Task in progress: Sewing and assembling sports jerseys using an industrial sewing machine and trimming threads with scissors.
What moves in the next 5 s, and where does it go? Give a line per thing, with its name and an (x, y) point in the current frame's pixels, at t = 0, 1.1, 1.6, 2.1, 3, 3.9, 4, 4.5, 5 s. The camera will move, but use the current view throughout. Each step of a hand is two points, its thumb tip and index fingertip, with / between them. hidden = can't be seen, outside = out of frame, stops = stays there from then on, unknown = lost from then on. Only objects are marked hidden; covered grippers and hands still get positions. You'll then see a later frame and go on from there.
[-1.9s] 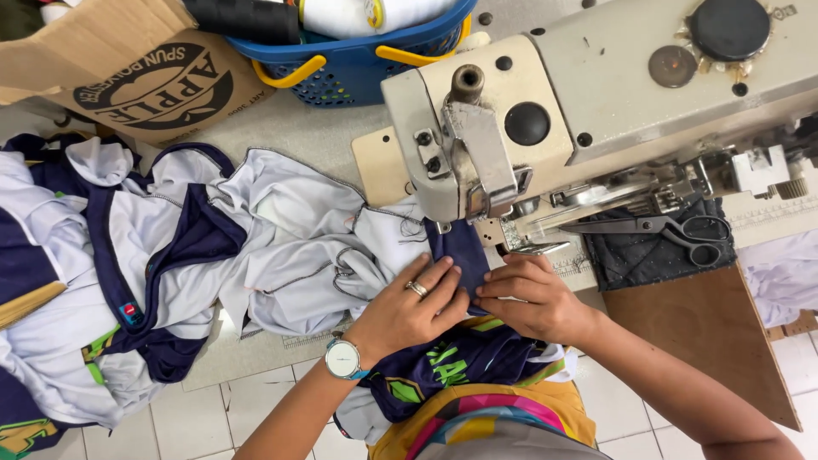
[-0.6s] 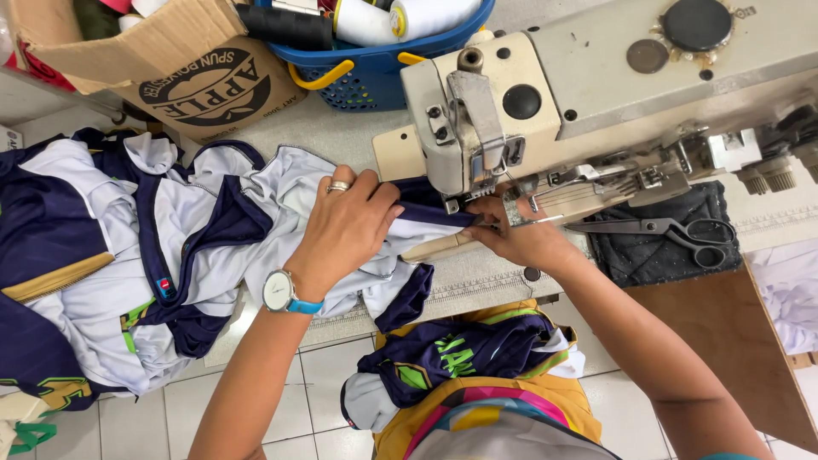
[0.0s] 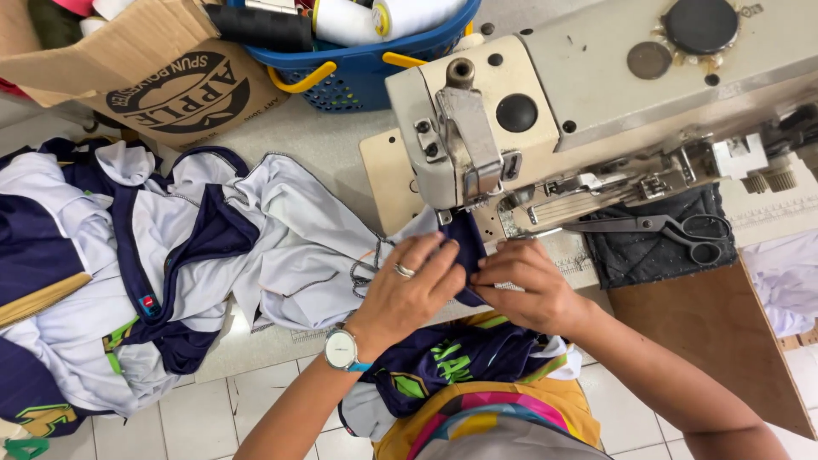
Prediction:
black metal scissors: (660, 225) (660, 225) (665, 230) (669, 230) (519, 274) (584, 286) (579, 279) (525, 266) (519, 265)
left hand: (465, 283)/(461, 270) (432, 224)/(426, 231) unknown
right hand: (477, 297)/(475, 297) (459, 230)/(462, 218) (615, 246)/(618, 224) (612, 240)/(607, 216) (467, 277)/(483, 266) (524, 288)/(539, 281) (518, 283)/(532, 274) (476, 265)/(492, 250) (472, 270)/(474, 264)

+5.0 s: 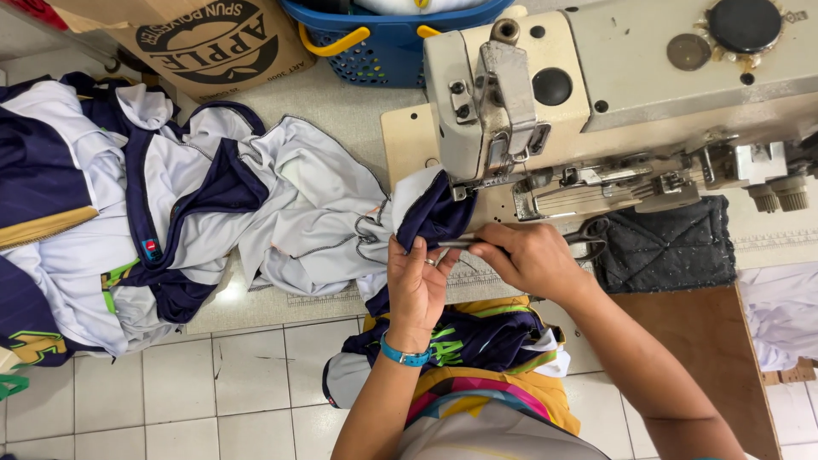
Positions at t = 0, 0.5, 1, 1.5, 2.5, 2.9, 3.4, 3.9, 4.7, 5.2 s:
black metal scissors: (524, 244) (665, 242) (659, 238) stops
white jersey with navy cuffs: (300, 204) (304, 206) (302, 213) (300, 216) (304, 222) stops
left hand: (421, 234)/(416, 233) (406, 262)/(419, 256) (485, 279)/(487, 279) (446, 273)/(419, 223) (495, 293)/(479, 244) (460, 218)/(445, 254) (453, 228)/(446, 235) (482, 269)/(473, 263) (455, 249)/(464, 225) (485, 280)/(478, 282)
right hand: (475, 248)/(478, 244) (602, 247)/(594, 226) (489, 270)/(473, 254) (490, 270)/(498, 271) (488, 286)/(491, 283) (484, 282)/(488, 273) (482, 263)/(482, 261) (501, 283)/(495, 283) (475, 236)/(478, 235) (484, 257)/(479, 257)

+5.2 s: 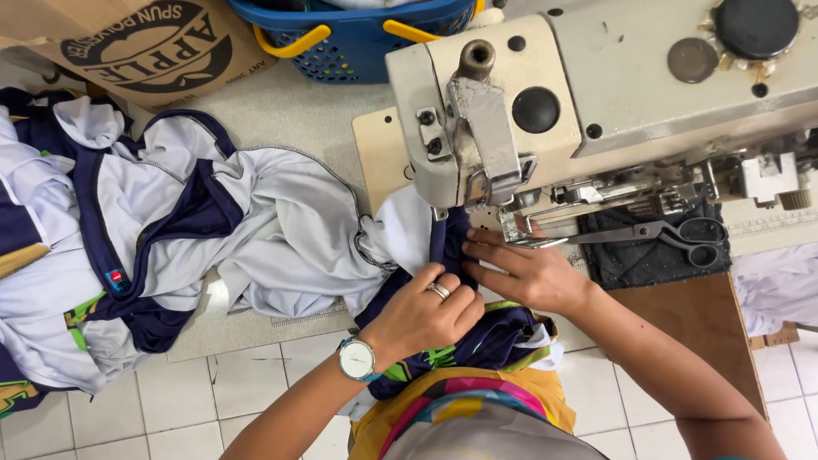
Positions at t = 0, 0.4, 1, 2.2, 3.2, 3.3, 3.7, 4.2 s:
white jersey with navy cuffs: (288, 233) (293, 226) (289, 229) (296, 228) (287, 227) (286, 226) (270, 228) (291, 227)
left hand: (477, 299)/(470, 299) (452, 260)/(460, 244) (451, 262)/(455, 228) (460, 285)/(458, 279) (444, 258)/(464, 233) (443, 256)/(462, 230) (430, 235)/(418, 214) (452, 270)/(457, 258)
right hand: (475, 275)/(469, 273) (495, 267)/(482, 266) (488, 254)/(473, 249) (478, 292)/(477, 298) (476, 265)/(470, 268) (474, 261)/(469, 263) (467, 248)/(465, 246) (484, 290)/(475, 288)

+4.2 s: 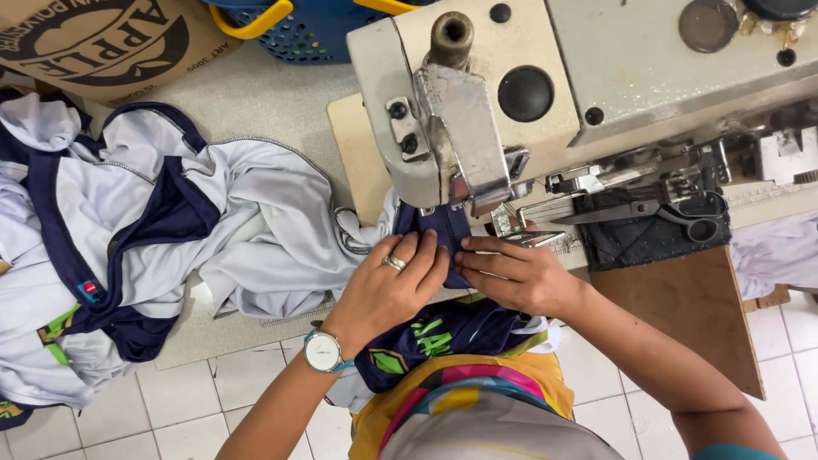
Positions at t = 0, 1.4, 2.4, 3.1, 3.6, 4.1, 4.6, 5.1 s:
black metal scissors: (649, 210) (649, 210) (649, 210) (649, 210) (652, 208) (657, 241) (528, 294) (500, 271)
white jersey with navy cuffs: (262, 230) (269, 226) (262, 230) (241, 225) (243, 236) (242, 231) (249, 226) (249, 229)
left hand: (439, 265)/(445, 250) (462, 294)/(449, 297) (406, 183)/(394, 164) (390, 106)/(382, 110) (363, 233)/(349, 202) (407, 238)/(400, 213) (410, 243)/(406, 215) (407, 246)/(405, 219)

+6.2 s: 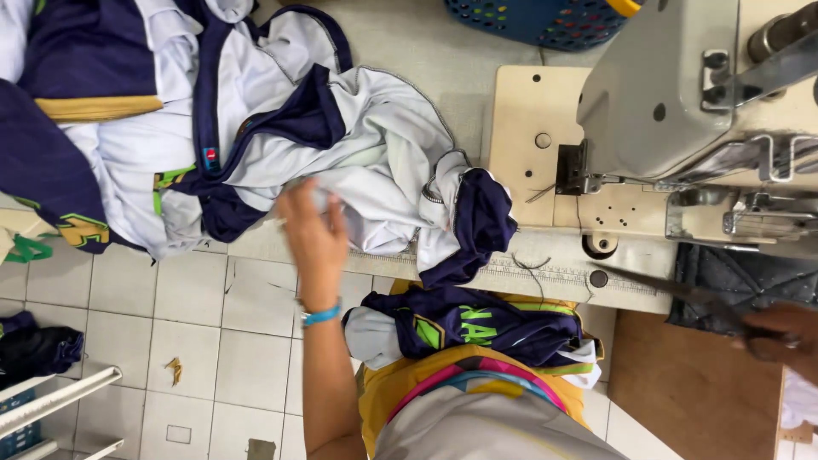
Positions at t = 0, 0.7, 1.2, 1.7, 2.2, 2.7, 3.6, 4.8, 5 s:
black metal scissors: (709, 304) (735, 270) stops
white jersey with navy cuffs: (358, 160) (234, 76) (338, 130) (505, 245) (458, 445) (515, 382) stops
navy jersey with green lettering: (96, 83) (96, 83) (96, 83) (96, 83) (96, 83) (96, 83) (354, 213) (365, 211) (379, 225)
left hand: (340, 207)/(324, 183) (184, 128)/(181, 134) (410, 277)/(384, 243) (370, 214)/(386, 177) outside/(214, 444) (189, 255)/(163, 238) (280, 276)/(263, 279) (574, 274)/(592, 243) (502, 267)/(494, 254)
right hand: (748, 341)/(738, 312) (688, 321)/(686, 295) (524, 340)/(522, 313) (691, 348)/(679, 333) (810, 379)/(815, 340) (649, 416)/(647, 369) (484, 285)/(489, 264) (517, 347)/(518, 351) (528, 359)/(526, 360)

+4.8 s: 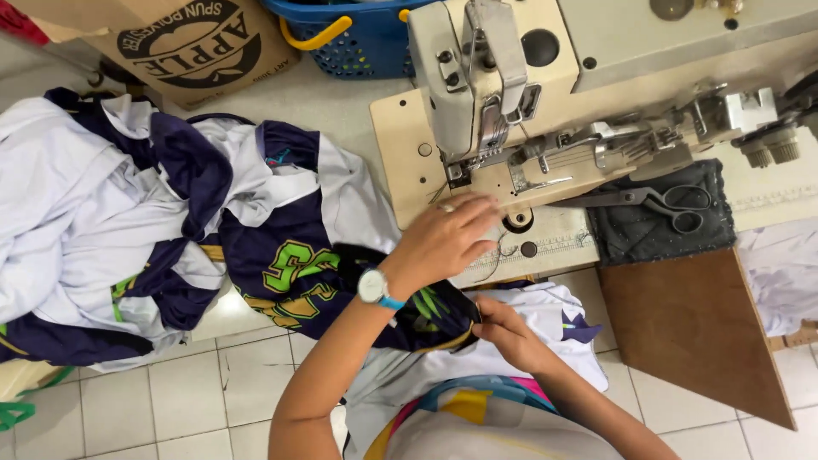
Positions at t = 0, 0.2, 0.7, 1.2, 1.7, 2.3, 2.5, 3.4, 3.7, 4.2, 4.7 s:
black metal scissors: (642, 198) (642, 198) (642, 198) (642, 198) (631, 194) (598, 234) (514, 256) (462, 248) (507, 253) (640, 215) (640, 215)
left hand: (491, 241)/(495, 210) (426, 255)/(418, 247) (364, 268)/(365, 262) (356, 256)/(343, 258) (325, 259)/(327, 252) (364, 270)/(368, 270) (394, 271)/(397, 269) (397, 274)/(400, 274) (329, 287)/(333, 283) (387, 311)/(398, 303) (374, 275)/(380, 274)
right hand: (475, 325)/(477, 329) (479, 330)/(481, 333) (612, 374)/(613, 385) (598, 314)/(583, 309) (600, 225)/(601, 191) (578, 238)/(573, 245) (464, 271)/(473, 262) (419, 272)/(422, 261) (471, 265)/(469, 257) (560, 260)/(555, 236) (418, 313)/(418, 295)

